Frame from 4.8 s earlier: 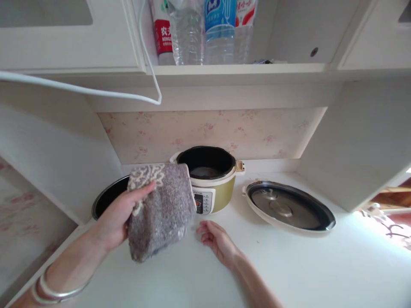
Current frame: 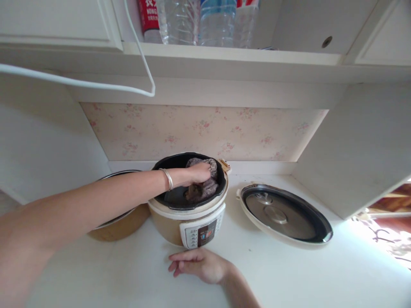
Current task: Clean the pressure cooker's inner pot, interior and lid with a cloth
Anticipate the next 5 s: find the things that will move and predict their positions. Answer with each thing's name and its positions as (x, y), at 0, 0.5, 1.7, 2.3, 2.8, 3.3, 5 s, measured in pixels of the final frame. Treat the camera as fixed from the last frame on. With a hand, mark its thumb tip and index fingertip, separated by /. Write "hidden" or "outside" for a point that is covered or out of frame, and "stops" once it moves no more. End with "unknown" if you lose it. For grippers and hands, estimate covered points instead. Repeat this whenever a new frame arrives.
grey patterned cloth: (202, 180) hidden (202, 173) (298, 287) (249, 292) stops
gold inner pot with black lining: (119, 212) (119, 212) (119, 212) (119, 212) (119, 212) (119, 212) (68, 240)
right hand: (180, 269)/(169, 261) (180, 268)/(169, 260) (176, 266)/(172, 262) outside outside outside (77, 264)/(108, 219)

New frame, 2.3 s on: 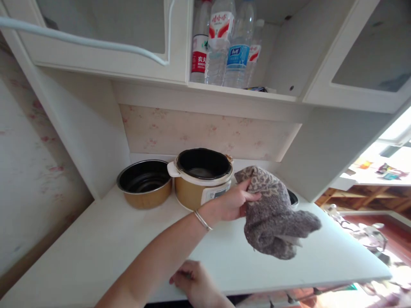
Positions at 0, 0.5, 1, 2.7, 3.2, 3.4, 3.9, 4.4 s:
grey patterned cloth: (273, 214) (245, 236) stops
gold inner pot with black lining: (146, 183) (146, 183) (146, 183) (135, 194) (175, 138) (199, 139) (209, 146) (206, 157)
left hand: (265, 199)/(266, 183) (219, 230)/(218, 222) (119, 211)/(119, 209) (110, 214)/(106, 202) (149, 158)/(149, 146) (177, 151)/(176, 145) (198, 140)/(197, 142) (195, 157)/(195, 154)
right hand: (170, 278)/(166, 281) (168, 290)/(161, 291) (171, 288)/(164, 286) (161, 196)/(165, 180) (208, 147)/(208, 133) (227, 144)/(224, 135) (233, 142)/(228, 145) (225, 158)/(221, 160)

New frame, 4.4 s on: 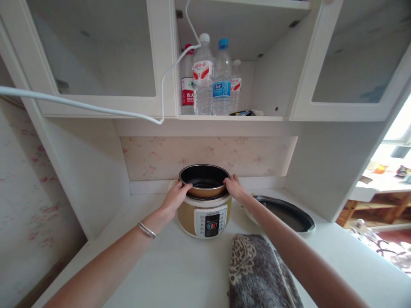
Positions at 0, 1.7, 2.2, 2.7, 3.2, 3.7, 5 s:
white and brown pressure cooker lid: (283, 216) hidden hidden (254, 178) (205, 179) stops
left hand: (191, 184)/(193, 180) (175, 187)/(180, 179) (176, 187)/(180, 180) (175, 187)/(179, 178) stops

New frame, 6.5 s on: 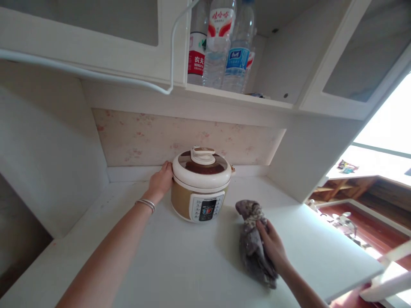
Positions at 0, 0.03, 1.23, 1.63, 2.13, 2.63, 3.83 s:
grey patterned cloth: (256, 242) (255, 234) (216, 159) (213, 171) (201, 169) (186, 167) (213, 173)
left hand: (169, 174)/(173, 164) (169, 174)/(173, 164) (169, 172)/(174, 163) (169, 172)/(174, 163) (169, 175)/(168, 170) (163, 172)/(165, 165) (223, 168)/(223, 164)
right hand: (258, 221)/(257, 214) (261, 215)/(259, 209) (209, 142)/(206, 144) (205, 162)/(209, 151) unknown

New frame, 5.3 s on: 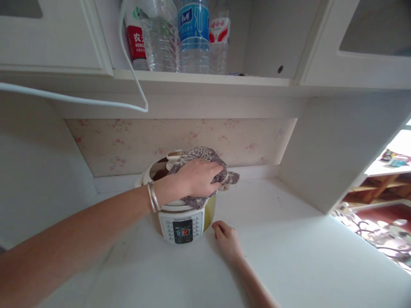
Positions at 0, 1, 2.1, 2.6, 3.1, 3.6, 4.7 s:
grey patterned cloth: (200, 175) (177, 153) (202, 165) (226, 178) (179, 216) (180, 225) outside
left hand: (222, 184)/(222, 176) (196, 146)/(195, 144) (220, 158)/(218, 157) (230, 174)/(232, 167) (200, 235)/(206, 230) (177, 253)/(187, 256) outside
right hand: (216, 224)/(210, 230) (214, 226)/(209, 231) (213, 228)/(209, 232) (213, 228)/(209, 232) (214, 230)/(210, 233) (213, 230)/(209, 235) (254, 225)/(247, 227)

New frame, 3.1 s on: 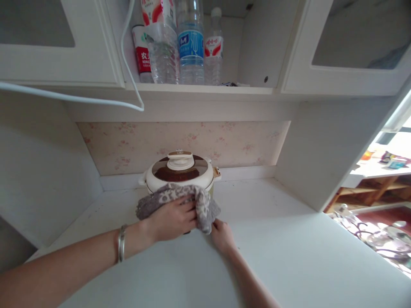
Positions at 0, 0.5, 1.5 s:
grey patterned cloth: (179, 205) (179, 215) (228, 286)
left hand: (197, 222)/(202, 218) (177, 238)/(185, 241) (228, 297)/(230, 287)
right hand: (211, 222)/(207, 226) (210, 223)/(207, 227) (246, 217)/(241, 219)

